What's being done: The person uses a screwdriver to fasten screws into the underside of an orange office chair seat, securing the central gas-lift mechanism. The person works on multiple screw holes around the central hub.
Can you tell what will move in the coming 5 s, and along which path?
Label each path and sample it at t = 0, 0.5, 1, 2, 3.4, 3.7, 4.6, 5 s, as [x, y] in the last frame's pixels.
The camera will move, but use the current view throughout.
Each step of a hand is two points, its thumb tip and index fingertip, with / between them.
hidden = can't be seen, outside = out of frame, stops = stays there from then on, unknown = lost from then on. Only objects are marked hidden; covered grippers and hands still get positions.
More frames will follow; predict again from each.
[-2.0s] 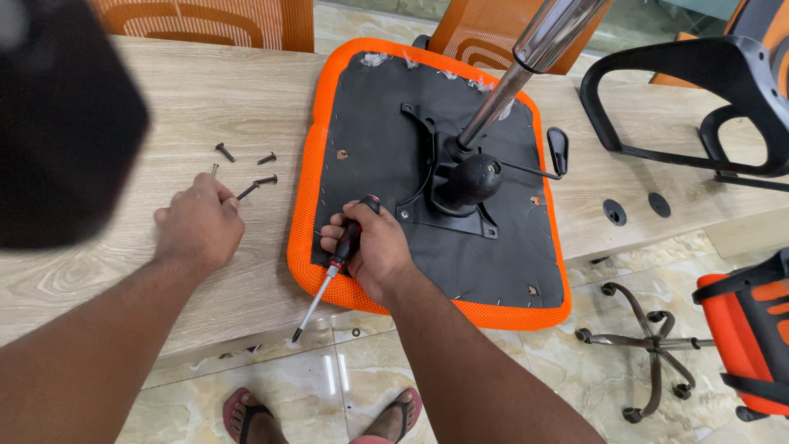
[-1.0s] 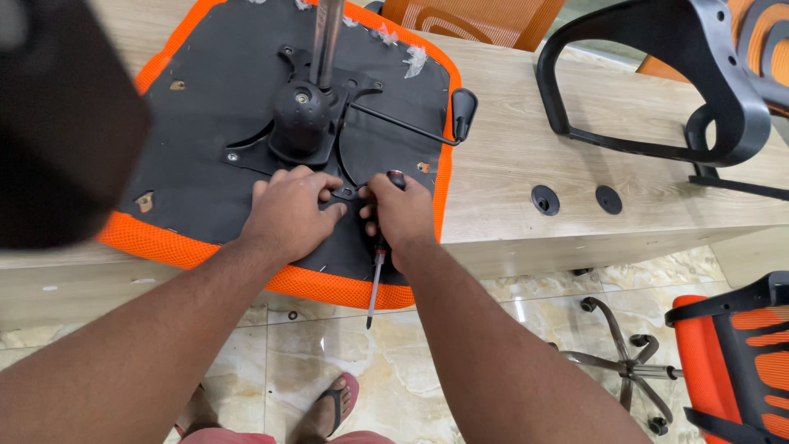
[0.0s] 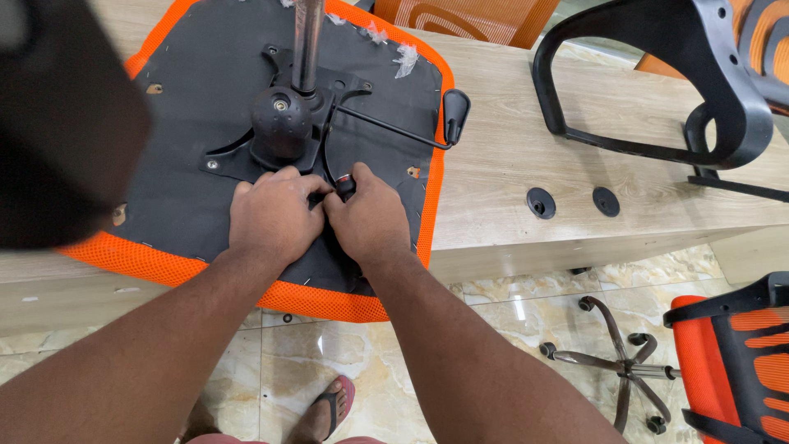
red and black screwdriver: [350, 203] [357, 209] [374, 257] [385, 137] [369, 115] [366, 119] stops
right hand: [331, 199]/[348, 191] [332, 190]/[344, 183] [336, 188]/[336, 192] [365, 138]/[372, 127] [343, 117]/[355, 99] [337, 125]/[352, 106] [333, 123]/[356, 114] [343, 140]/[347, 105]

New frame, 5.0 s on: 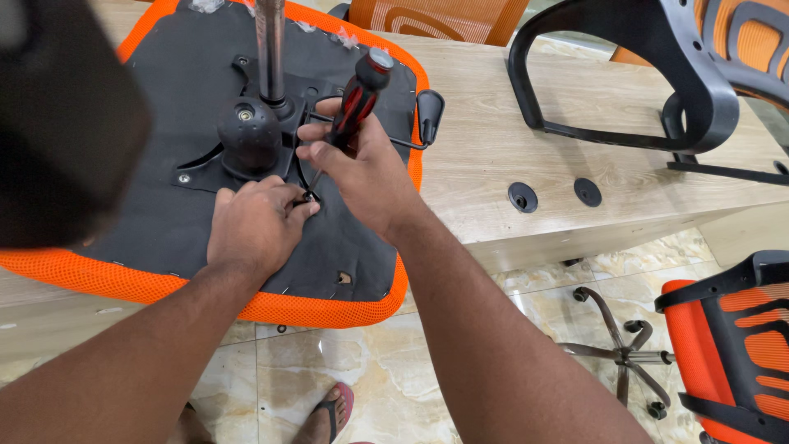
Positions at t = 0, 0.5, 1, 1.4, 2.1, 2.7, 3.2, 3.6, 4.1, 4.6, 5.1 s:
red and black screwdriver: [345, 126] [317, 131] [349, 163] [349, 183] stops
small silver screw: [307, 197] [307, 199] [308, 198] [306, 199] [308, 201] [307, 202] [308, 209] [315, 215] stops
left hand: [315, 207]/[303, 207] [314, 208]/[301, 207] [309, 210]/[304, 210] [307, 213]/[301, 214] [306, 215]/[302, 214] [307, 231]/[308, 209] [303, 240]/[307, 213] [299, 246]/[307, 216] [302, 255]/[312, 217] [297, 246]/[310, 221] [292, 238]/[309, 220]
right hand: [318, 145]/[321, 110] [301, 170]/[299, 144] [358, 196]/[356, 190] [315, 203]/[313, 186] [313, 206]/[320, 195] [313, 208]/[322, 195] [312, 211]/[323, 195] [322, 214]/[326, 199] [326, 212]/[326, 200] [321, 218]/[337, 209] [323, 218]/[325, 205]

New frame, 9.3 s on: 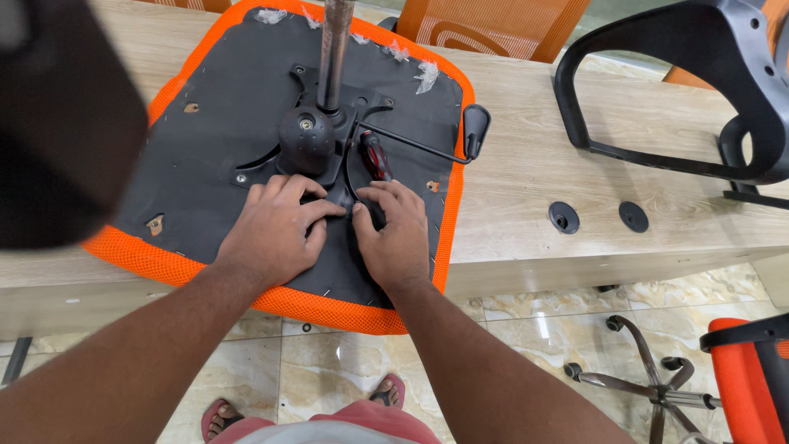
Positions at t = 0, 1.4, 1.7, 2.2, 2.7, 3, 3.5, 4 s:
left hand: [321, 227]/[337, 213] [318, 225]/[331, 199] stops

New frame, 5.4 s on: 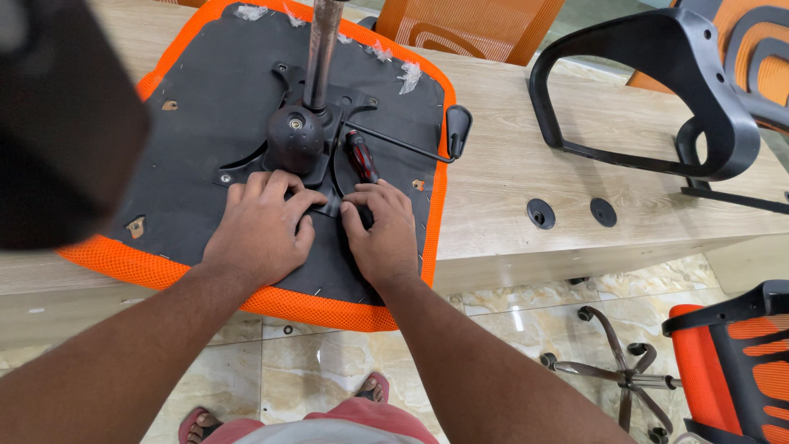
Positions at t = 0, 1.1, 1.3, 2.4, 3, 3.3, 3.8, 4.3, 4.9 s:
right hand: [344, 208]/[347, 198] [338, 209]/[351, 190] [339, 209]/[344, 200] [341, 210]/[344, 196] [343, 210]/[351, 182] [341, 210]/[345, 189] [341, 213]/[346, 195] [339, 214]/[342, 202] [338, 214]/[341, 201]

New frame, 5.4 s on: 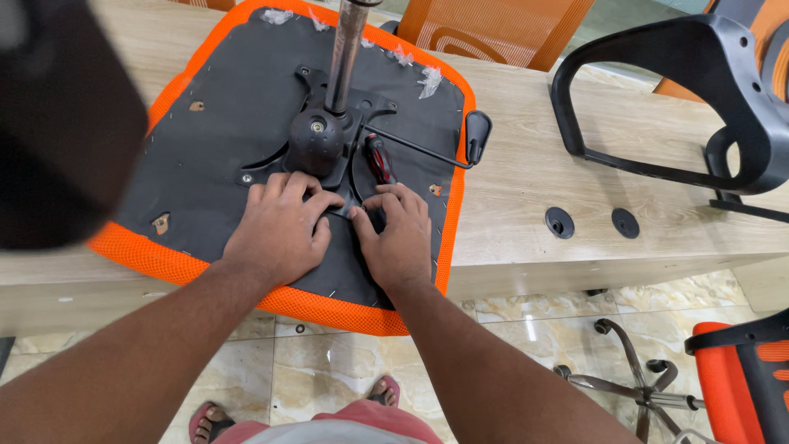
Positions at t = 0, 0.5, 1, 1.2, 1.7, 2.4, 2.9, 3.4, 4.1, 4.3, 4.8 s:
red and black screwdriver: [388, 180] [388, 180] [388, 180] [388, 180] [388, 180] [393, 171] [412, 145] [413, 148] [380, 146] [391, 146] [398, 144]
right hand: [354, 215]/[366, 208] [359, 213]/[362, 203] [357, 212]/[364, 198] [354, 211]/[365, 207] [357, 212]/[360, 202] [389, 185]/[383, 185] [393, 164]/[401, 144] [393, 166]/[402, 144] [364, 183]/[366, 178] [364, 176]/[358, 157] [373, 175]/[365, 160]

